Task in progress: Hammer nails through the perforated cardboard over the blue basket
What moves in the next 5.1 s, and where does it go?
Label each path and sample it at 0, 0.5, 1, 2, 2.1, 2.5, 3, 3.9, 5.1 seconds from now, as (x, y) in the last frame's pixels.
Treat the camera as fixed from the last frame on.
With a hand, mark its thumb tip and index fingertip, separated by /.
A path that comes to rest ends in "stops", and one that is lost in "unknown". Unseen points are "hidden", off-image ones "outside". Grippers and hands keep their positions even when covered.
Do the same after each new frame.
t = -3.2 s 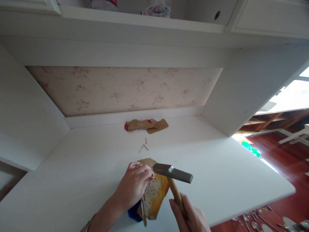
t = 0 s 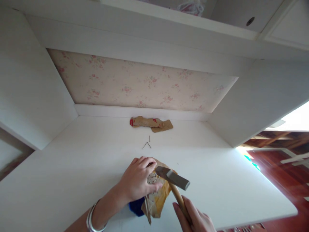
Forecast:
wooden-handled hammer: hidden (171, 190) (191, 180) (187, 176) (187, 176) (184, 176) (185, 178) (181, 176) (178, 176)
small metal nail: (145, 146) (145, 146) (145, 146) (145, 143) (145, 144) (141, 141) hidden hidden hidden
left hand: (159, 185)/(159, 168) (158, 184)/(158, 163) (158, 179)/(157, 162) (142, 151)/(142, 150) (141, 150)/(141, 150) (138, 140)/(138, 141) (162, 167)/(163, 165) (159, 167)/(163, 167) (159, 170)/(165, 167)

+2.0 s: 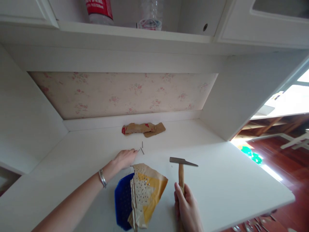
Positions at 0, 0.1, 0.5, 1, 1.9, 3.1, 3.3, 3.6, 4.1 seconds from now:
wooden-handled hammer: (181, 178) (181, 177) (179, 178) (179, 180) (174, 179) (170, 179) stops
small metal nail: (139, 150) (139, 151) (131, 149) hidden hidden hidden hidden hidden hidden
left hand: (136, 158)/(136, 157) (135, 158)/(136, 158) (128, 148)/(129, 149) (152, 173)/(154, 170) (150, 173)/(154, 173) (150, 177)/(156, 172) (151, 178)/(154, 177) (150, 177)/(154, 174) (149, 176)/(151, 180)
right hand: (176, 183)/(179, 197) (176, 183)/(178, 196) (175, 182)/(177, 195) (175, 182)/(177, 196) (165, 180)/(167, 190) (156, 187)/(166, 195) (156, 187)/(166, 193) stops

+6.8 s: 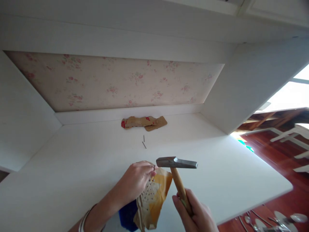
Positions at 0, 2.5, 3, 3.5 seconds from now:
left hand: (155, 171)/(159, 176) (152, 174)/(157, 183) stops

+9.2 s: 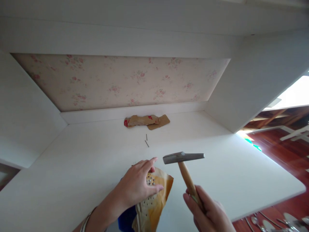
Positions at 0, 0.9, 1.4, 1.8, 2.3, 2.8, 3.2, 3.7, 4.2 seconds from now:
wooden-handled hammer: (186, 177) (175, 175) (184, 176) (177, 175) (186, 167) (172, 171) (173, 167) (179, 161) (178, 158)
perforated cardboard with yellow stain: (153, 197) (149, 191) (151, 191) (155, 190) (161, 185) (157, 201) (157, 195) (162, 185) (162, 181)
blue plastic basket: (128, 216) (128, 216) (128, 216) (137, 204) (143, 194) (145, 173) (145, 168) stops
small metal nail: hidden hidden hidden hidden (158, 171) (153, 196) (155, 189) (157, 181) (156, 176)
small metal nail: hidden hidden hidden hidden (163, 172) (157, 193) (158, 186) (160, 178) (159, 174)
left hand: (159, 186)/(158, 160) (139, 163)/(142, 159) (113, 193)/(116, 181) (130, 202)/(134, 189) (133, 186)/(136, 178) (139, 190)/(136, 174) (141, 183)/(141, 192) (139, 180)/(139, 175) (138, 176)/(138, 172)
right hand: (185, 193)/(193, 208) (163, 184)/(172, 193) (174, 188)/(179, 196) (165, 184)/(174, 191) (173, 178)/(184, 184) (165, 191)/(169, 184) (165, 189)/(171, 183) (171, 176)/(180, 174) (172, 175)/(180, 171)

